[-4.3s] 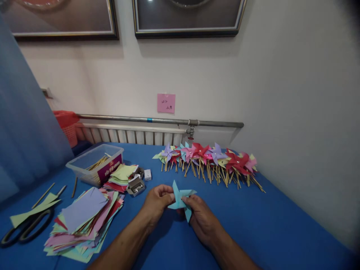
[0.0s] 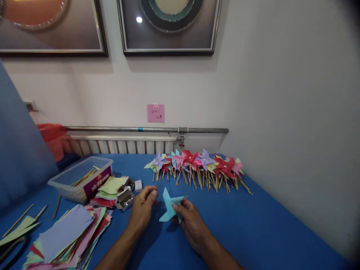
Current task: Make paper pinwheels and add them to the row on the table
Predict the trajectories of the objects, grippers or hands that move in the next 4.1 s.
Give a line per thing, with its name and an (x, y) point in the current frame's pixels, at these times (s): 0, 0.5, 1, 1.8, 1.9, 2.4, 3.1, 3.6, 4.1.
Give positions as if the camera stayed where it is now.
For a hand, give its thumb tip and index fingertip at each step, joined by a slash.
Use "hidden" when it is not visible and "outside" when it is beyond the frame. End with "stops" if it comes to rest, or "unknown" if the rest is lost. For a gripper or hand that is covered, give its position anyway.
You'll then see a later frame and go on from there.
light blue paper pinwheel: (171, 206) (173, 206) (171, 206) (170, 208) (171, 208) (171, 207) (173, 207) (172, 207) (168, 215)
left hand: (156, 188)/(158, 189) (168, 201)/(164, 200) (171, 205)/(167, 211) (170, 208)/(167, 212) (169, 207)/(168, 211) (171, 206)/(168, 211) (166, 197)/(167, 208) (165, 196)/(167, 206) (167, 212)/(165, 200)
right hand: (173, 203)/(174, 203) (173, 202)/(173, 204) (172, 203)/(173, 204) (170, 204)/(172, 204) (170, 203)/(172, 205) (170, 205)/(172, 205) (172, 203)/(173, 206) (172, 203)/(173, 206) (167, 213)/(168, 207)

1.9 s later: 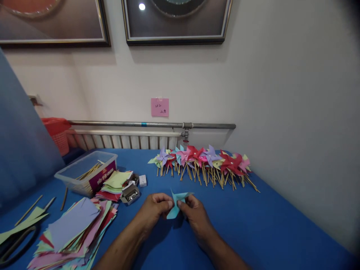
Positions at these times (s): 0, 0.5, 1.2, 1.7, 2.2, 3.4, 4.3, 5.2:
light blue paper pinwheel: (176, 203) (176, 203) (178, 202) (177, 202) (173, 210) (171, 202) (171, 205) (171, 210)
left hand: (175, 202)/(174, 207) (177, 202)/(173, 206) (172, 193)/(172, 203) (170, 192)/(172, 202) (173, 208)/(169, 195) (173, 199)/(168, 192) (172, 205)/(169, 196) (174, 209)/(171, 200)
right hand: (176, 199)/(177, 200) (175, 200)/(177, 200) (177, 198)/(178, 201) (177, 199)/(178, 201) (172, 209)/(173, 202) (173, 203)/(172, 202) (180, 203)/(173, 193) (178, 206)/(169, 198)

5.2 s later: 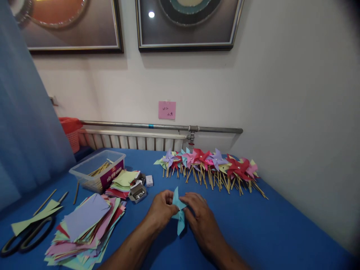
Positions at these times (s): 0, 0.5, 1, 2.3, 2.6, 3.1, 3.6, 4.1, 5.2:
light blue paper pinwheel: (179, 210) (180, 211) (180, 210) (175, 198) (174, 198) (174, 198) (173, 197) (173, 198) (181, 206)
small metal thumbtack: (179, 209) (181, 211) (180, 209) (173, 197) (173, 197) (173, 198) (173, 198) (173, 198) (181, 206)
left hand: (181, 210)/(179, 200) (183, 210)/(180, 200) (182, 209)/(180, 200) (176, 198)/(174, 191) (176, 197)/(173, 191) (176, 198)/(173, 191) (175, 197)/(172, 191) (175, 198)/(171, 191) (186, 206)/(179, 198)
right hand: (186, 207)/(177, 198) (188, 207)/(179, 201) (185, 205)/(178, 201) (193, 192)/(188, 199) (182, 202)/(177, 197) (182, 204)/(177, 195) (178, 210)/(174, 196) (177, 214)/(172, 198) (181, 203)/(185, 194)

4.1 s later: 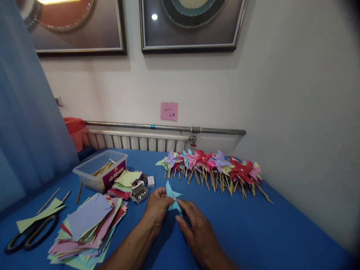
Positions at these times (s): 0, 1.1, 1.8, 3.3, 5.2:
light blue paper pinwheel: (174, 200) (183, 207) (185, 207) (185, 208) (182, 211)
small metal thumbtack: (175, 200) (182, 208) hidden hidden hidden
left hand: (176, 199)/(173, 192) (188, 207)/(181, 200) (181, 200)/(180, 197) (181, 199)/(178, 197) (112, 159)/(109, 160)
right hand: (178, 216)/(174, 199) (183, 205)/(187, 196) (186, 204)/(191, 195) (188, 204)/(191, 196) (186, 207)/(188, 198)

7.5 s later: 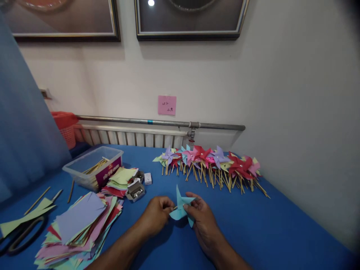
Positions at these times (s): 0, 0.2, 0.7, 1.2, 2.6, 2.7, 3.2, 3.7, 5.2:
right hand: (183, 203)/(187, 193) (182, 204)/(186, 193) (182, 204)/(185, 195) (182, 203)/(184, 200) stops

